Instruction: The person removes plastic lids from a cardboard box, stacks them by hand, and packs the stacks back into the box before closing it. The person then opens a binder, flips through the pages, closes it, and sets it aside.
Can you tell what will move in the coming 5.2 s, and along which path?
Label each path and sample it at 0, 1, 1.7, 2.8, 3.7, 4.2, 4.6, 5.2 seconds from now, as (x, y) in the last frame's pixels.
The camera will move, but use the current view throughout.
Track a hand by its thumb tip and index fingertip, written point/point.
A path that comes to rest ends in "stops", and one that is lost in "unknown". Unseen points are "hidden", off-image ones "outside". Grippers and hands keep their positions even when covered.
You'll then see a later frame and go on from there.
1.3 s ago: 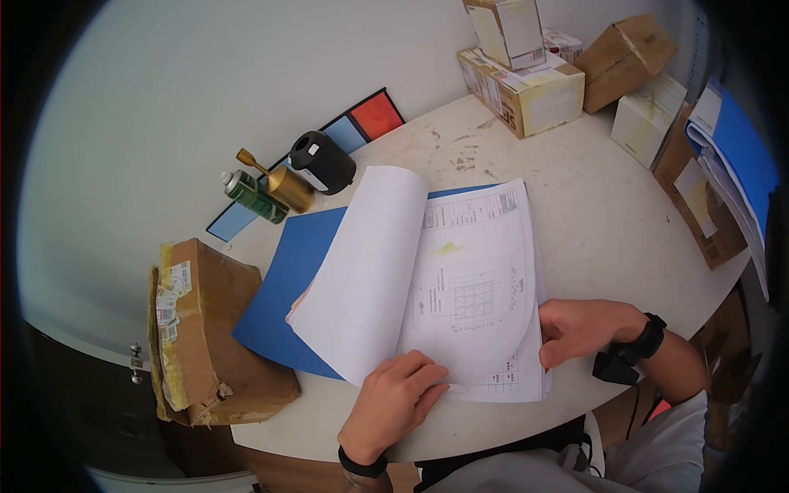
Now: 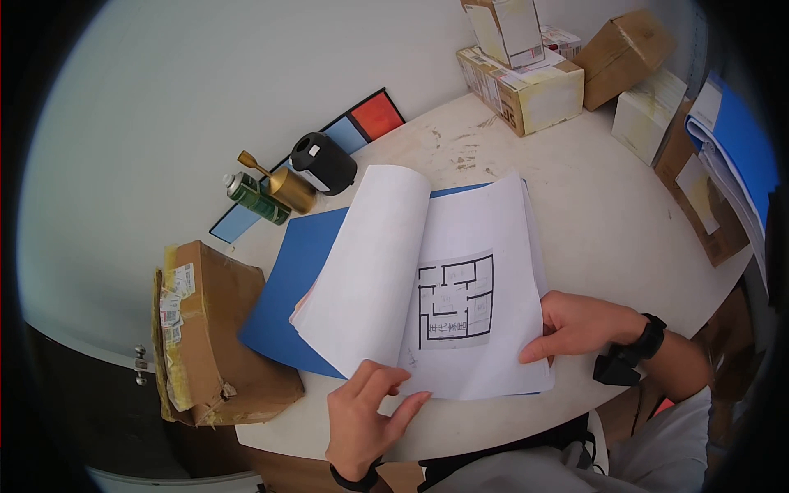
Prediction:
left hand: (412, 385)/(393, 379) (469, 398)/(458, 358) (322, 363)/(320, 378) (465, 404)/(462, 355) (440, 394)/(443, 351) (382, 383)/(348, 340) (312, 363)/(288, 340) (455, 405)/(450, 361)
right hand: (523, 364)/(513, 356) (515, 355)/(508, 349) (517, 342)/(507, 343) (551, 261)/(545, 244) (509, 308)/(500, 310) (520, 321)/(503, 322) (532, 287)/(511, 288) (555, 246)/(544, 232)

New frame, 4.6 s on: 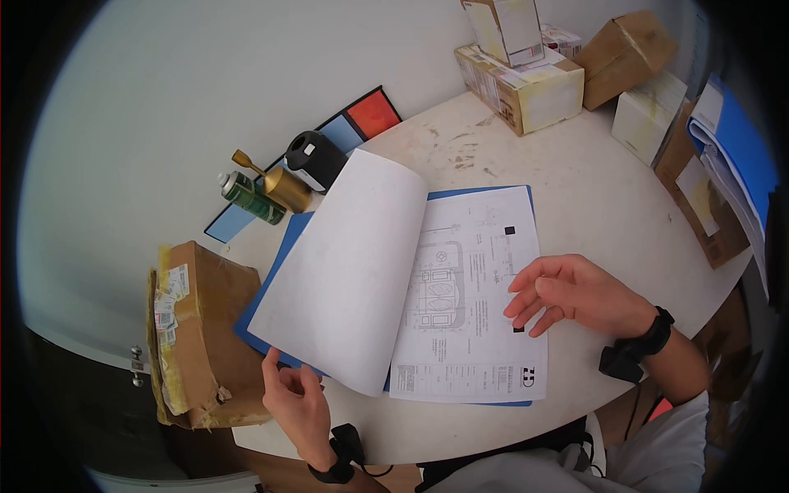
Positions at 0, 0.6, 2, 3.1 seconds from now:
blue binder with paper pages: (404, 290) (403, 293) (403, 292) (435, 285)
left hand: (308, 366)/(283, 343) (454, 408)/(449, 365) (305, 361)/(320, 341) (352, 369)/(346, 347)
right hand: (532, 290)/(511, 291) (556, 248)/(544, 234) (532, 287)/(518, 276) (577, 201)/(537, 230)

